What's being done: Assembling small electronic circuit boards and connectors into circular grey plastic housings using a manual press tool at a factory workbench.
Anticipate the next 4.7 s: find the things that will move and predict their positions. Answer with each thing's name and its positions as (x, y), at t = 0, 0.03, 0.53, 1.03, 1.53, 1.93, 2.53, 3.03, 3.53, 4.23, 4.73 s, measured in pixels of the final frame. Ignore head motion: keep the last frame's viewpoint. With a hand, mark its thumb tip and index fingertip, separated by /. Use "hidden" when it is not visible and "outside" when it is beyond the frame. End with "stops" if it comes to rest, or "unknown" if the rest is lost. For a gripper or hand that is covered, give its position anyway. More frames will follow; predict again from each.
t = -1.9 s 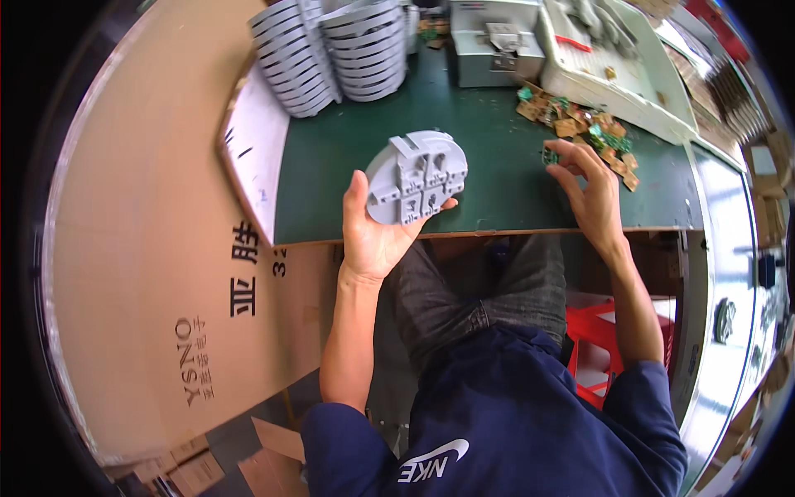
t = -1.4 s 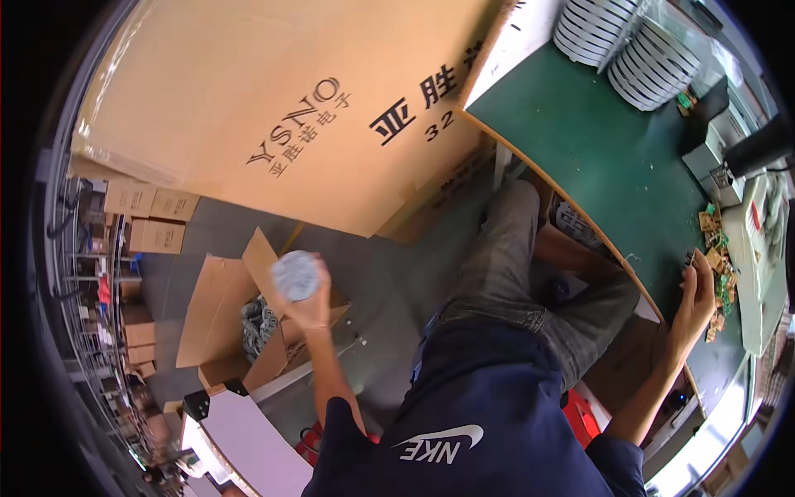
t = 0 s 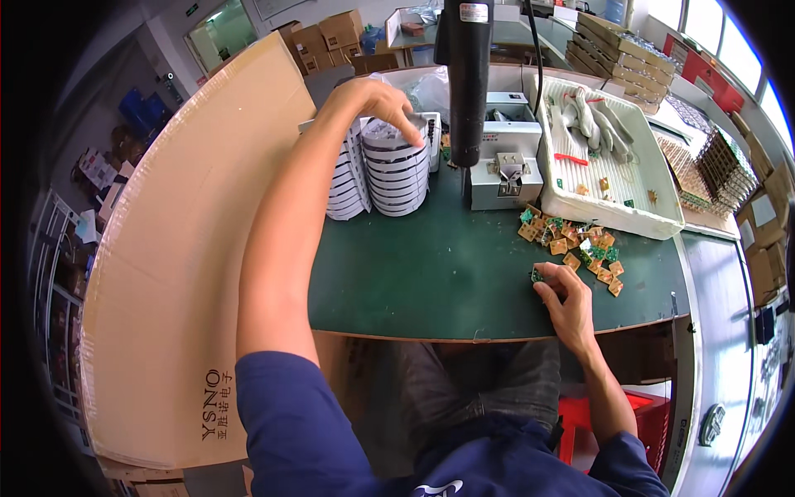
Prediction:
round grey plastic housing: (395, 132) (394, 130) (341, 228) (400, 270) (408, 281) (413, 292) (463, 284) (479, 284) stops
small green and tan circuit board: (537, 275) (539, 276) (536, 273) (537, 274) (537, 274) (535, 276) (541, 267) (525, 285) (516, 299) (519, 301) (524, 265)
left hand: (414, 148)/(401, 107) (414, 143)/(402, 102) (283, 210)/(367, 185) (340, 251)/(420, 233) (343, 268)/(431, 238) (355, 284)/(438, 251) (474, 308)/(474, 253) (512, 296)/(501, 271) (512, 307)/(512, 278) (502, 310)/(504, 300) (493, 310)/(464, 264)
right hand: (539, 286)/(539, 267) (539, 286)/(538, 267) (543, 281)/(539, 261) (542, 282)/(541, 261) (541, 283)/(540, 262) (539, 284)/(537, 263) (543, 275)/(539, 257) (527, 292)/(519, 269) (524, 297)/(507, 279) (523, 312)/(513, 287) (520, 279)/(518, 255)

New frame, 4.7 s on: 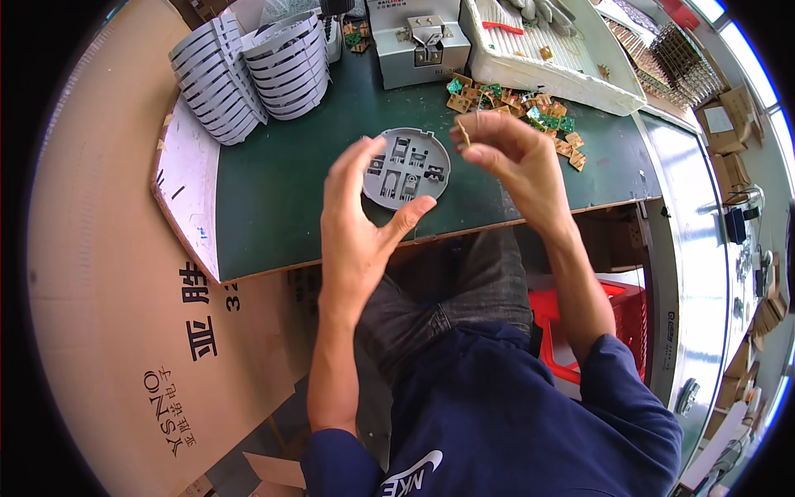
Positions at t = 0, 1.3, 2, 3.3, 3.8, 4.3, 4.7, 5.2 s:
small green and tan circuit board: (462, 133) (395, 137) stops
black electric screwdriver: (337, 6) (337, 6) hidden (427, 25) (406, 41) (392, 44) (385, 45) outside
left hand: (432, 199)/(384, 148) (441, 198)/(374, 126) (441, 198)/(387, 142) unknown
right hand: (460, 155)/(452, 127) (405, 144)/(395, 123) (414, 69)/(414, 46) outside (352, 6)/outside (335, 25)/(349, 25) (326, 29)/(348, 33) outside

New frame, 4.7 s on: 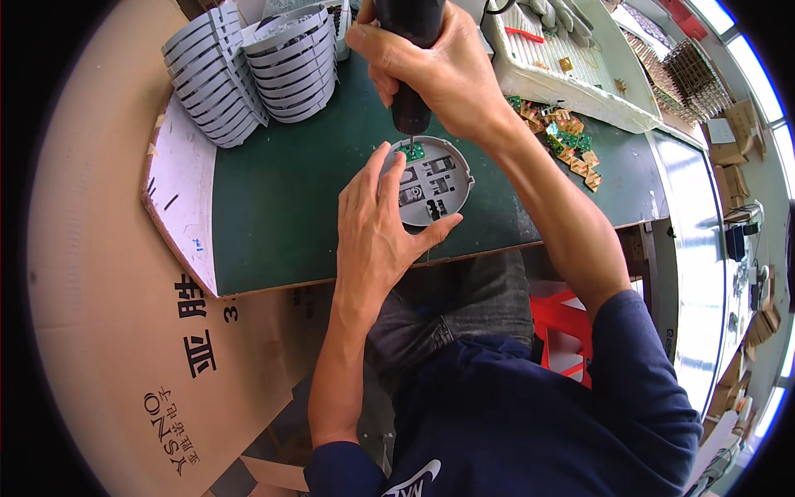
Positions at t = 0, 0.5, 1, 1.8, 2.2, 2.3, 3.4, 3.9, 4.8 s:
round grey plastic housing: (430, 184) (431, 186) (429, 185) (695, 269) (723, 306) stops
round grey plastic housing: (287, 30) (287, 30) (296, 18) (412, 188) (420, 185) (424, 191) (391, 196) (438, 178) (438, 178)
small green and tan circuit board: hidden hidden hidden hidden hidden hidden (516, 153) (499, 162) (488, 190)
black electric screwdriver: (411, 52) outside outside stops
right hand: (346, 29)/(369, 35) outside (433, 259)/(416, 201) (707, 277)/(713, 278) (569, 182)/(568, 158) (550, 171)/(555, 147) (516, 164)/(511, 136) (498, 181)/(503, 142) (487, 206)/(474, 173)

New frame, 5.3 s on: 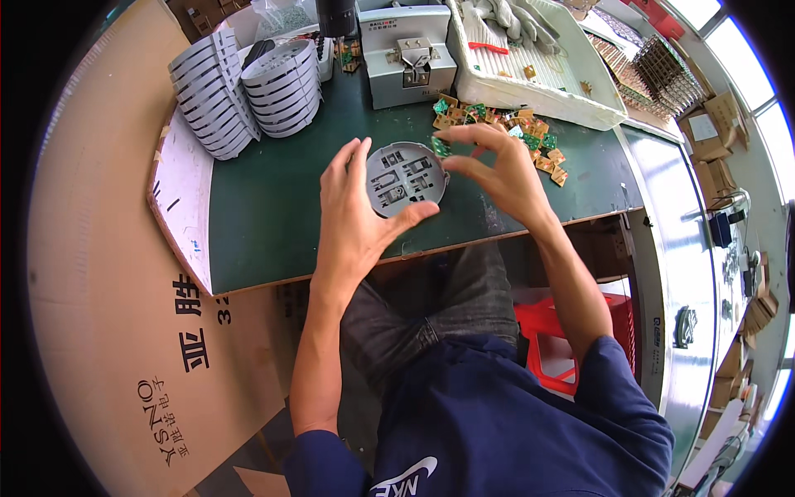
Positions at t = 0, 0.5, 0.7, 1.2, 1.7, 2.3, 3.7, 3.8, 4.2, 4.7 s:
small green and tan circuit board: (441, 147) (425, 144) (429, 153) (448, 150) (422, 144) (394, 153) (403, 160) stops
black electric screwdriver: (337, 16) (337, 16) (337, 16) (337, 16) (337, 16) (337, 16) (432, 2) (425, 5) (437, 42) (415, 62)
left hand: (434, 207)/(372, 142) (415, 177)/(402, 152) (420, 173)/(412, 157) (421, 186)/(410, 162) (426, 195)/(374, 144) (439, 209)/(378, 153) unknown
right hand: (447, 165)/(441, 136) (429, 161)/(416, 136) (432, 171)/(419, 142) (446, 169)/(429, 140) (430, 162)/(425, 136) (407, 159)/(393, 139) outside outside outside/(409, 6) (374, 40)/(392, 40)

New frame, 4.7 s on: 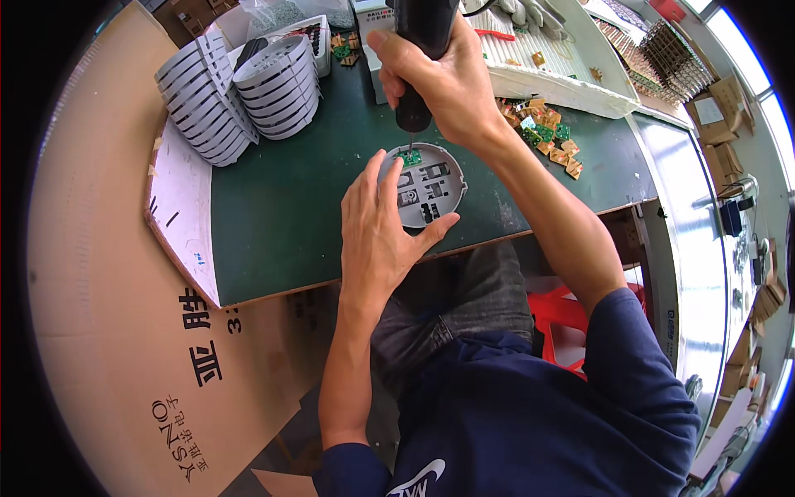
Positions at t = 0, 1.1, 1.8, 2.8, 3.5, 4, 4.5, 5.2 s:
round grey plastic housing: (421, 186) (422, 183) (424, 187) (690, 222) (710, 327) stops
round grey plastic housing: (272, 60) (272, 60) (272, 63) (413, 174) (399, 187) (346, 185) (396, 175) (408, 171)
small green and tan circuit board: hidden hidden hidden (584, 169) (576, 161) (533, 139) (474, 147) (464, 169)
black electric screwdriver: (421, 52) (398, 40) outside stops
left hand: (454, 218)/(393, 160) (453, 213)/(393, 154) (315, 67)/(272, 56) (421, 215)/(402, 134) (416, 218)/(382, 142) (267, 177)/(365, 136) (420, 193)/(391, 141) (446, 174)/(439, 160)
right hand: (372, 29)/(392, 28) (350, 51)/(351, 16) (399, 115)/(402, 49) (703, 216)/(705, 220) (572, 167)/(582, 156) (540, 142)/(526, 118) (476, 151)/(469, 125) (449, 187)/(465, 159)

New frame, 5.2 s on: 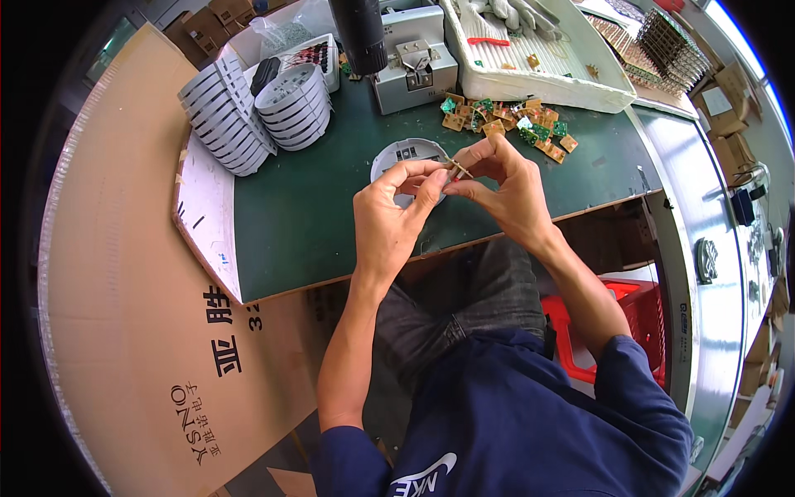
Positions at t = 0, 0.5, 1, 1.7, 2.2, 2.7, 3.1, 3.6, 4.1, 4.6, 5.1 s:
small green and tan circuit board: (458, 170) (459, 171) (442, 144) (403, 153) stops
black electric screwdriver: (359, 32) (359, 32) (359, 32) (359, 32) (359, 32) outside (409, 1) (402, 50) (392, 62) (379, 68) (372, 31)
left hand: (444, 176)/(438, 164) (444, 182)/(443, 170) (438, 198)/(392, 153) (447, 199)/(392, 154) (449, 201)/(392, 157) (447, 202)/(389, 159) (450, 203)/(391, 160) (448, 201)/(391, 156) (448, 201)/(393, 155) (450, 201)/(393, 156) (360, 120)/(331, 94)
right hand: (450, 188)/(463, 162) (462, 188)/(449, 155) (455, 160)/(443, 134) (418, 156)/(406, 135) outside outside outside (360, 39)/(376, 45) (351, 49)/(367, 48) (335, 75)/(347, 63) (330, 51)/(332, 28)

